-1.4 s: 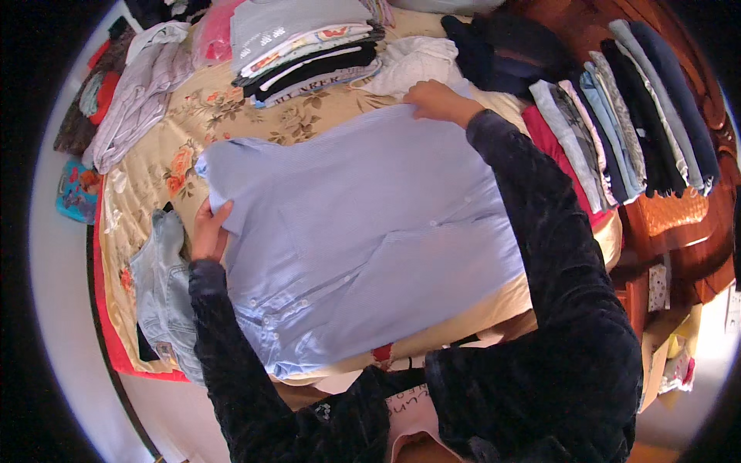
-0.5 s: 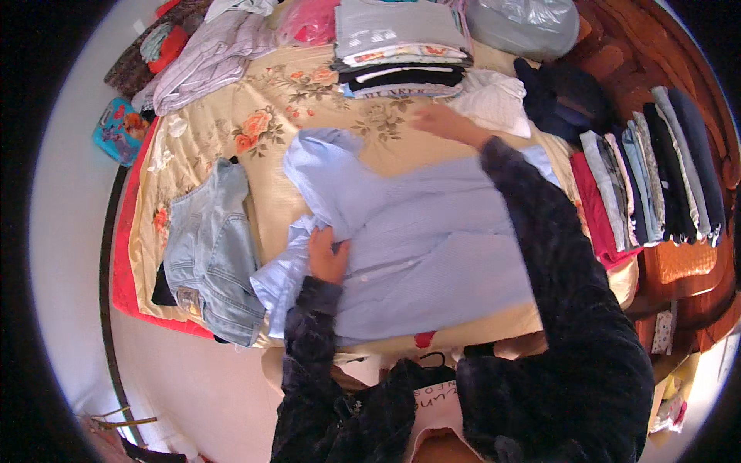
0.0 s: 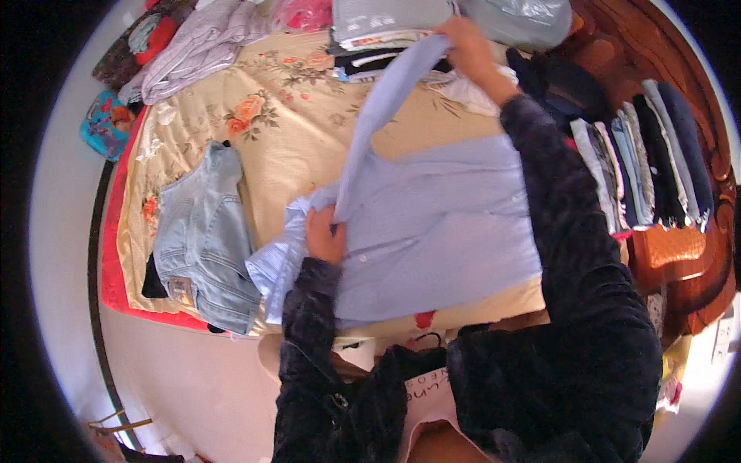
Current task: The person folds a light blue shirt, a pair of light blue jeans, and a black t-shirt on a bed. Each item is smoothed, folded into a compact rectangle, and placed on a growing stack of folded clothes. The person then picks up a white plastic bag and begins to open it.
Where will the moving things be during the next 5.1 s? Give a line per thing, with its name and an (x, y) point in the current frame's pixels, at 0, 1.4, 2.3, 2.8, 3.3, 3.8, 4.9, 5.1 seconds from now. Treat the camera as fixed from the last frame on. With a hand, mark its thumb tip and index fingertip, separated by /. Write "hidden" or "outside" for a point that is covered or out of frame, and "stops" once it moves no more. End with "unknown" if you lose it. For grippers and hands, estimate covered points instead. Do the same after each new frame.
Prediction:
light blue button-up shirt: (417, 231) (464, 232) (470, 233) (455, 225) (470, 235) (450, 221) (457, 221) (439, 226)
left hand: (339, 222)/(337, 211) (319, 212)/(331, 197) (316, 211)/(324, 205) (316, 209)/(324, 204) (318, 206)/(326, 204) (293, 195)/(300, 189) (371, 191)/(365, 163) (348, 190)/(341, 160)
right hand: (451, 46)/(439, 31) (538, 247)/(541, 244) (566, 236)/(568, 226) (534, 249)/(541, 231) (581, 287)/(586, 273) (545, 153)/(543, 151) (509, 151)/(513, 136) (509, 152)/(513, 135)

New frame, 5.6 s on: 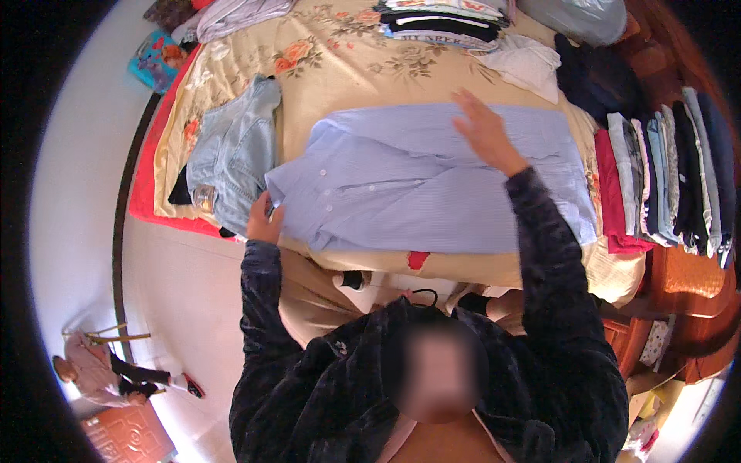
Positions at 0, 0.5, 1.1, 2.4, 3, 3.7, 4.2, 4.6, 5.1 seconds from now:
light blue button-up shirt: (428, 179) (437, 175) (488, 190) (505, 178) (515, 183) (530, 184) (486, 178) (480, 179) (488, 187)
left hand: (281, 207)/(266, 192) (296, 213)/(270, 205) (378, 148)/(360, 113) (411, 211)/(406, 185) (492, 163)/(497, 148) (552, 123)/(550, 113) (487, 101)/(494, 103) (471, 98)/(484, 99) (519, 140)/(530, 125)
right hand: (453, 126)/(453, 101) (376, 142)/(379, 117) (496, 156)/(472, 140) (417, 171)/(436, 147) (576, 245)/(587, 241) (576, 239)/(577, 237) (533, 255)/(535, 238) (523, 255)/(528, 238) (506, 246)/(527, 219)

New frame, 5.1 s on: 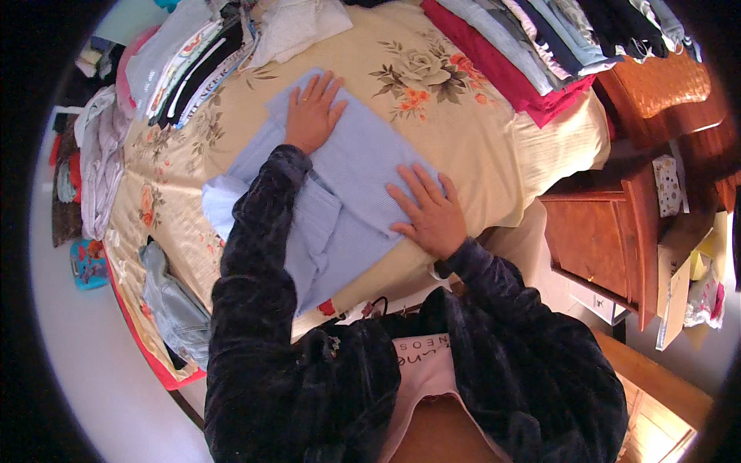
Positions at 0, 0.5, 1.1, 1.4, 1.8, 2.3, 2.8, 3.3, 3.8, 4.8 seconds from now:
light blue button-up shirt: (336, 188) (335, 192) (266, 231) (268, 232) (265, 240) (290, 238) (285, 246) (260, 243) (280, 236) (264, 236)
left hand: (340, 102)/(337, 78) (300, 88)/(327, 80) (193, 182)/(197, 169) (197, 211)/(196, 200) (192, 223)/(187, 213) (261, 141)/(250, 138) (227, 144)/(213, 135) (302, 294)/(275, 279) (350, 313)/(334, 297) (257, 227)/(238, 210)
right hand: (397, 229)/(392, 188) (426, 189)/(437, 166) (297, 319)/(281, 304) (303, 317)/(291, 306) (322, 337)/(309, 324) (358, 261)/(370, 265) (371, 275)/(385, 268) (287, 275)/(262, 255) (222, 210)/(206, 188) (285, 276)/(265, 254)

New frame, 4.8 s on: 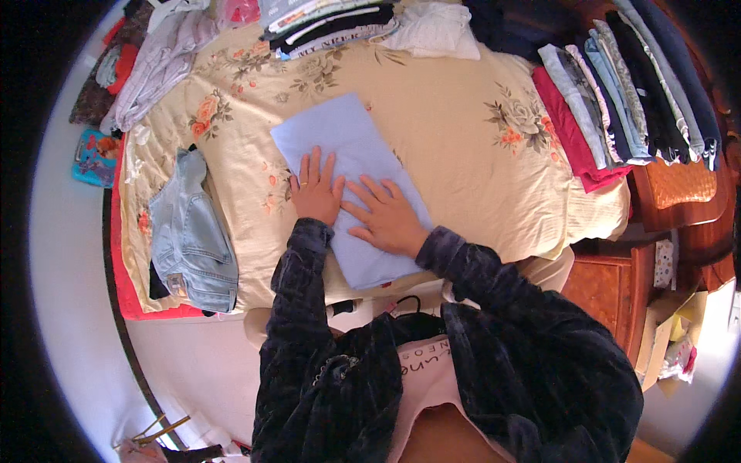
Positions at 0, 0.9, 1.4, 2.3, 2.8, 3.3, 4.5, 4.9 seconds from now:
light blue button-up shirt: (351, 185) (356, 188) (472, 175) (442, 170) (715, 124) (704, 106) (682, 87) (680, 72)
left hand: (343, 176)/(333, 152) (308, 134)/(313, 139) (372, 206)/(373, 199) (367, 189)/(362, 170) unknown
right hand: (356, 231)/(348, 202) (414, 237)/(413, 218) (547, 145)/(553, 134) (498, 172)/(493, 176) unknown

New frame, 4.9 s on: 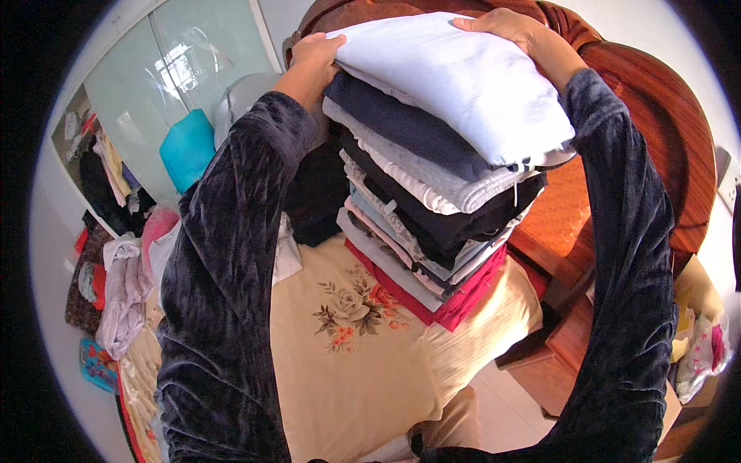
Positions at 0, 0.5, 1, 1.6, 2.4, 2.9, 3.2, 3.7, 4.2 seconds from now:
light blue button-up shirt: (452, 83) (458, 89) (418, 94) (306, 175) stops
light blue denim shorts: (161, 435) (161, 435) (161, 435) (161, 435) (181, 452) (157, 446) (204, 429) (232, 412) (233, 419)
left hand: (343, 41)/(328, 36) (391, 29)/(392, 28) (406, 82)/(418, 70) (425, 384)/(439, 355) outside (145, 429)/(141, 423) (283, 440)/(280, 432) outside/(283, 456) outside/(251, 460)
right hand: (447, 38)/(459, 47) outside (439, 64)/(441, 60) (465, 362)/(463, 328) (321, 409)/(318, 391) (328, 411)/(324, 394) (331, 417)/(322, 403) (306, 373)/(294, 356) (308, 374)/(295, 372)

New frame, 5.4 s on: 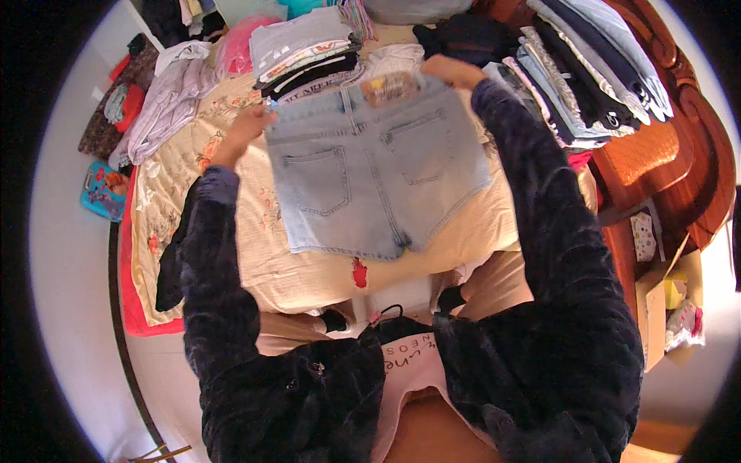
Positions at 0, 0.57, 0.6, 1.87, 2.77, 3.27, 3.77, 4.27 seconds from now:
light blue denim shorts: (373, 168) (376, 170) (379, 169) (350, 176) (309, 258) (322, 248) (349, 183) (352, 188)
left hand: (275, 114)/(268, 122) (289, 170)/(293, 159) (289, 192)/(295, 177) (254, 163)/(254, 165) (286, 307)/(280, 290) (267, 265)/(265, 245) (312, 175)/(311, 168) (294, 217)/(283, 212)
right hand: (429, 84)/(417, 74) (436, 130)/(431, 117) (445, 143)/(438, 129) (343, 213)/(343, 189) (410, 299)/(395, 294) (416, 234)/(416, 225) (400, 157)/(408, 156) (415, 186)/(434, 167)

